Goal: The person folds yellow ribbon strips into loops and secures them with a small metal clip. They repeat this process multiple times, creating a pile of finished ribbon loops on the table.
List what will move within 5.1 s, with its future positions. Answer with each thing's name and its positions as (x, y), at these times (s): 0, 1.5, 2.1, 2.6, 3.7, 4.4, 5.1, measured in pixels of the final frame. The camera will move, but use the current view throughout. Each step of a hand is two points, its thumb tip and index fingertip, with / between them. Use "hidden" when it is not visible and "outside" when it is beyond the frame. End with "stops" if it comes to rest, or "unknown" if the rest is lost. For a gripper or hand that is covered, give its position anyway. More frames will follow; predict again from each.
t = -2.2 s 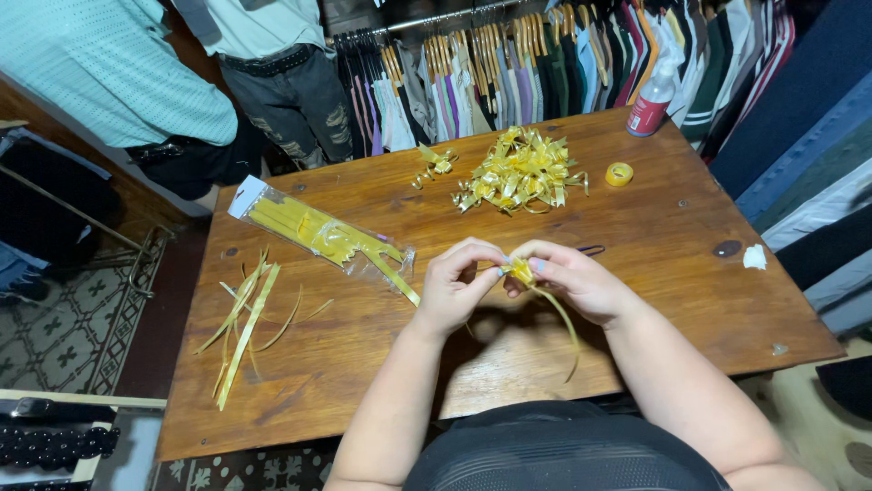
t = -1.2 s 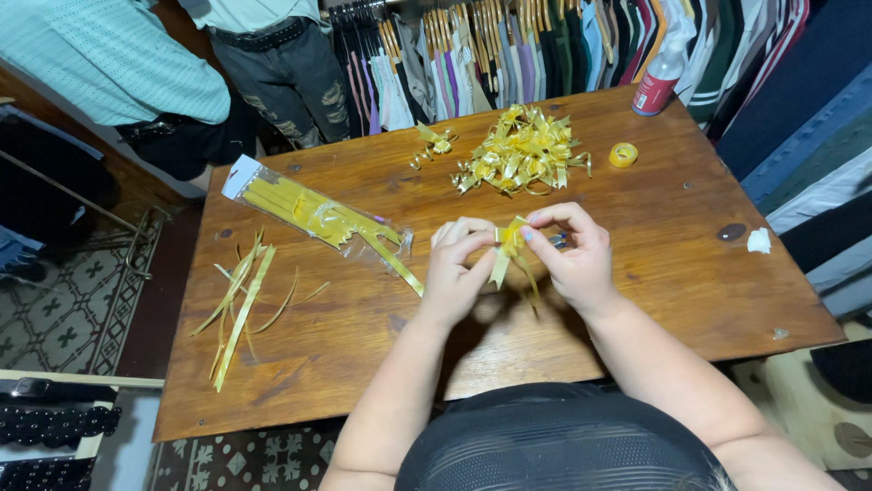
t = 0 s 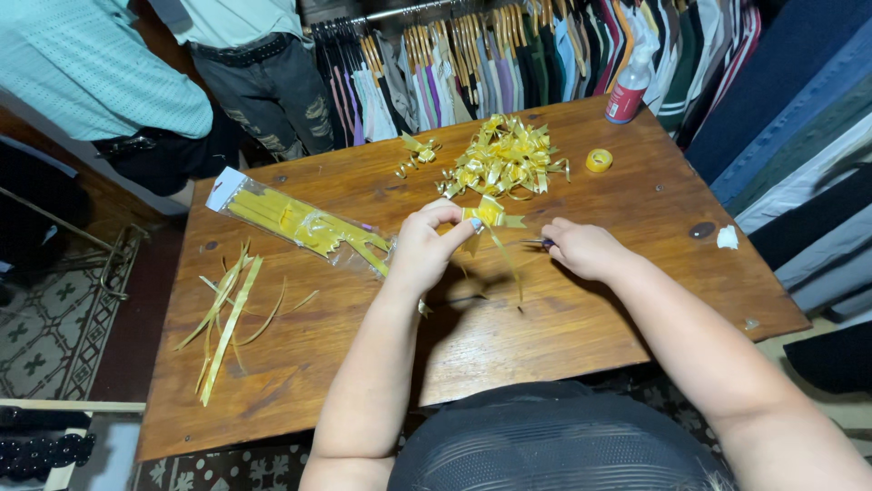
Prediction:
gold ribbon pull bow: (488, 214) (503, 233) (448, 185) (445, 168) (481, 206) (462, 182) (425, 153)
small dark blue thread snips: (544, 244) (519, 268) (559, 339) (538, 281) (516, 228) (519, 276) (622, 345)
left hand: (475, 224)/(471, 232) (490, 238)/(485, 243) (438, 192)/(434, 197) (432, 182)/(430, 195) (477, 202)/(479, 203) (463, 191)/(465, 189) (420, 167)/(424, 167)
right hand: (554, 252)/(548, 240) (512, 266)/(546, 269) (545, 350)/(570, 335) (521, 280)/(522, 277) (480, 222)/(513, 221) (500, 278)/(528, 273) (604, 357)/(611, 349)

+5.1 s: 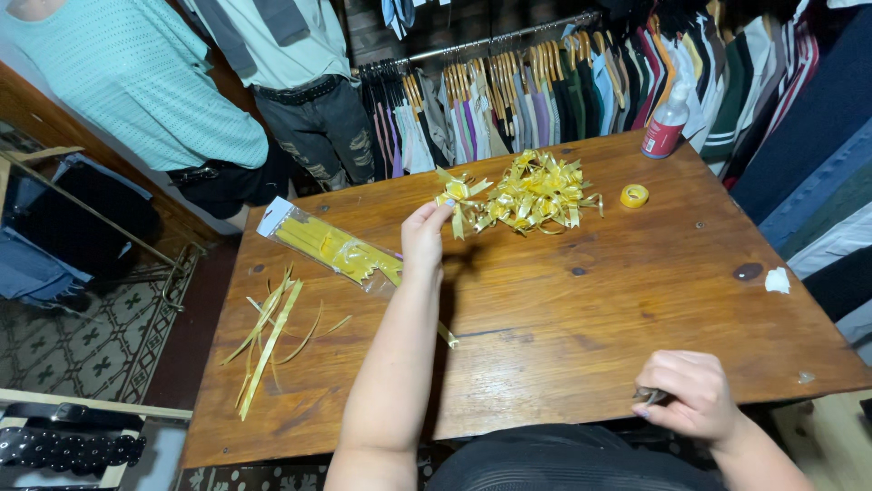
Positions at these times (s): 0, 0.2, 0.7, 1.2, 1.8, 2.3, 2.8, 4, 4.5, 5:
gold ribbon pull bow: (456, 191) (469, 188) (478, 206) (466, 211) stops
gold ribbon pull bow: (446, 334) (446, 334) (446, 334) (446, 334) (446, 334) (448, 289) (520, 319) (521, 325) (491, 285) (493, 282)
small dark blue thread snips: (650, 396) (678, 375) (685, 363) (657, 349) (554, 319) (561, 308) (563, 317) stops
left hand: (452, 204)/(456, 205) (466, 200)/(469, 203) (477, 206)/(471, 196) (431, 235)/(436, 219) (384, 310)/(385, 283) (456, 285)/(453, 285) (519, 306)/(516, 305) (483, 272)/(487, 278) (488, 270)/(485, 270) (485, 265)/(490, 277)
right hand: (633, 406)/(643, 397) (655, 376)/(656, 381) (652, 372)/(655, 384) (634, 358)/(640, 367) (568, 326)/(557, 308) (565, 316)/(566, 288) (516, 282)/(526, 274) (502, 287)/(506, 282) (492, 297)/(492, 280) (498, 282)/(495, 280)

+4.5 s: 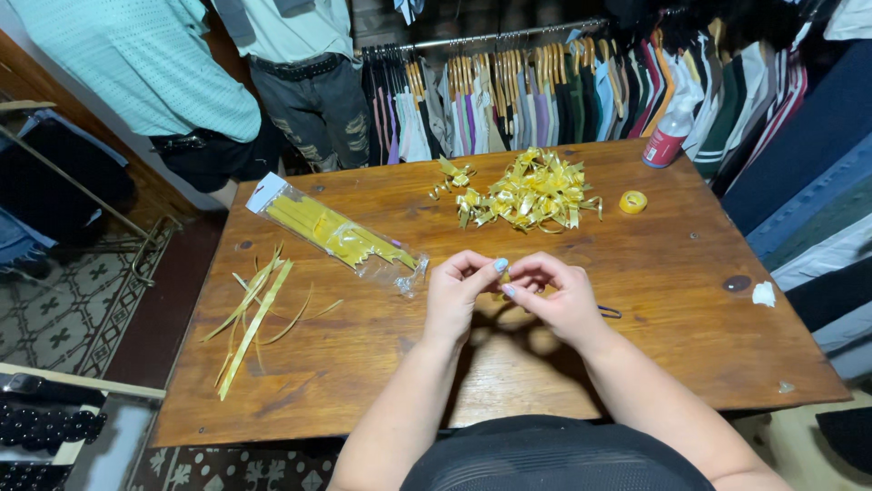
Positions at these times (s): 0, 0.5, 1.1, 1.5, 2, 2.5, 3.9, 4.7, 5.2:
gold ribbon pull bow: (505, 278) (504, 275) (505, 275) (503, 283) (512, 282) (527, 315) (535, 314) (518, 329) (517, 314)
left hand: (501, 263)/(497, 263) (498, 258)/(501, 270) (503, 264)/(504, 274) (501, 268)/(509, 276) (494, 268)/(493, 273) (515, 282)/(511, 271) (530, 312)/(530, 306) (516, 318)/(515, 317) (513, 312)/(512, 308)
right hand: (505, 290)/(506, 273) (511, 275)/(508, 274) (506, 276)/(513, 263) (506, 279)/(505, 275) (532, 262)/(530, 263) (530, 261)/(531, 256) (594, 219)/(592, 216) (583, 221)/(591, 204) (519, 307)/(541, 317)

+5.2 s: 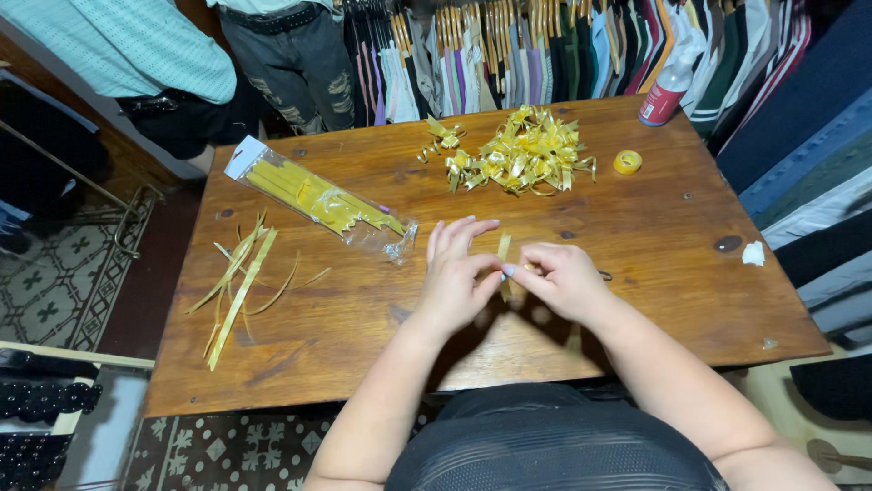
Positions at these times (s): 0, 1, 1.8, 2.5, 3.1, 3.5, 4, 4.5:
gold ribbon pull bow: (505, 277) (512, 276) (515, 263) (514, 265) (517, 262) (511, 258) (516, 271) (515, 268)
left hand: (502, 276)/(501, 272) (505, 265)/(506, 263) (506, 256)/(508, 254) (510, 252)/(513, 251) (508, 253)/(505, 251) (502, 242)/(495, 250) (511, 246)/(509, 241) (507, 250)/(500, 250)
right hand: (508, 270)/(531, 281) (531, 253)/(528, 231) (514, 253)/(516, 250) (514, 250)/(515, 247) (527, 243)/(527, 244) (529, 246)/(527, 249) (516, 252)/(515, 247) (518, 243)/(518, 239)

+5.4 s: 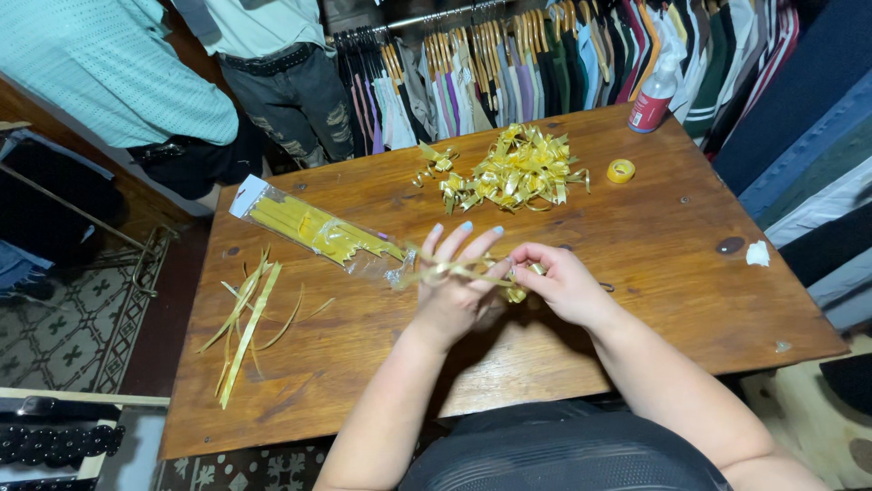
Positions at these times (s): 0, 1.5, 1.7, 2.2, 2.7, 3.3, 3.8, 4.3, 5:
gold ribbon pull bow: (512, 286) (494, 266) (487, 269) (490, 272) (486, 274) (495, 277) (502, 285) (509, 299) (506, 299)
left hand: (504, 276)/(512, 263) (498, 274)/(495, 275) (498, 280)/(493, 278) (499, 287)/(492, 282) (498, 292)/(494, 287) (504, 293)/(494, 287) (503, 289)/(505, 282) stops
right hand: (508, 269)/(506, 269) (505, 280)/(508, 275) (501, 278)/(491, 267) (504, 281)/(497, 277) (500, 289)/(489, 278) (506, 285)/(503, 278) (509, 289)/(509, 288) (512, 287)/(506, 288) (512, 296)/(506, 294)

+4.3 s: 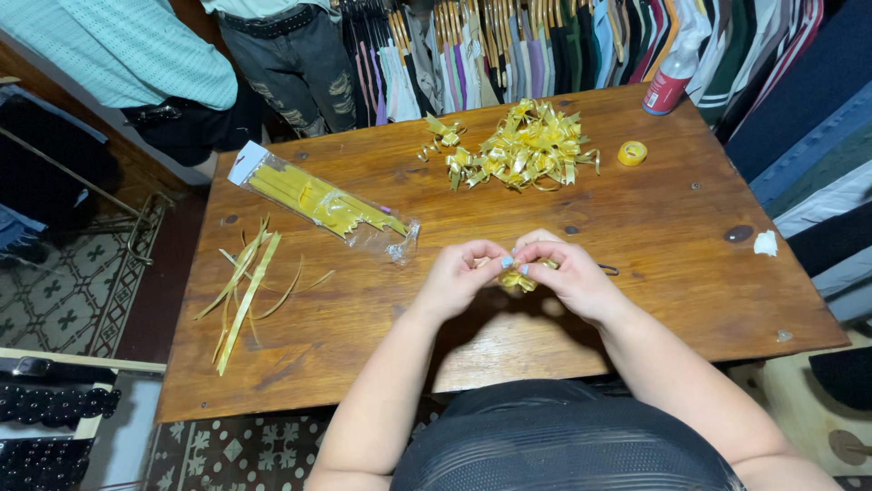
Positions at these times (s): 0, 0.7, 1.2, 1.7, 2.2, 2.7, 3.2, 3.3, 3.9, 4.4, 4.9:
gold ribbon pull bow: (515, 278) (513, 278) (511, 271) (524, 280) (518, 281) (542, 280) (529, 274) (527, 275) (511, 276) (518, 276) (510, 269)
left hand: (511, 263)/(517, 261) (512, 262)/(515, 267) (517, 261)/(519, 265) (516, 258)/(518, 257) (517, 267)/(520, 269) (515, 273)/(522, 277) (498, 270)/(501, 264) (496, 273)/(496, 263) (483, 271)/(480, 266) (490, 277)/(487, 274) (477, 269)/(475, 267)
right hand: (520, 266)/(513, 267) (520, 275)/(514, 273) (516, 275)/(525, 267) (530, 268)/(526, 272) (526, 275)/(518, 270) (556, 259)/(556, 261) (575, 255)/(568, 240) (582, 255)/(571, 237) (588, 279)/(579, 307) (613, 256)/(596, 278) (606, 258)/(593, 280)

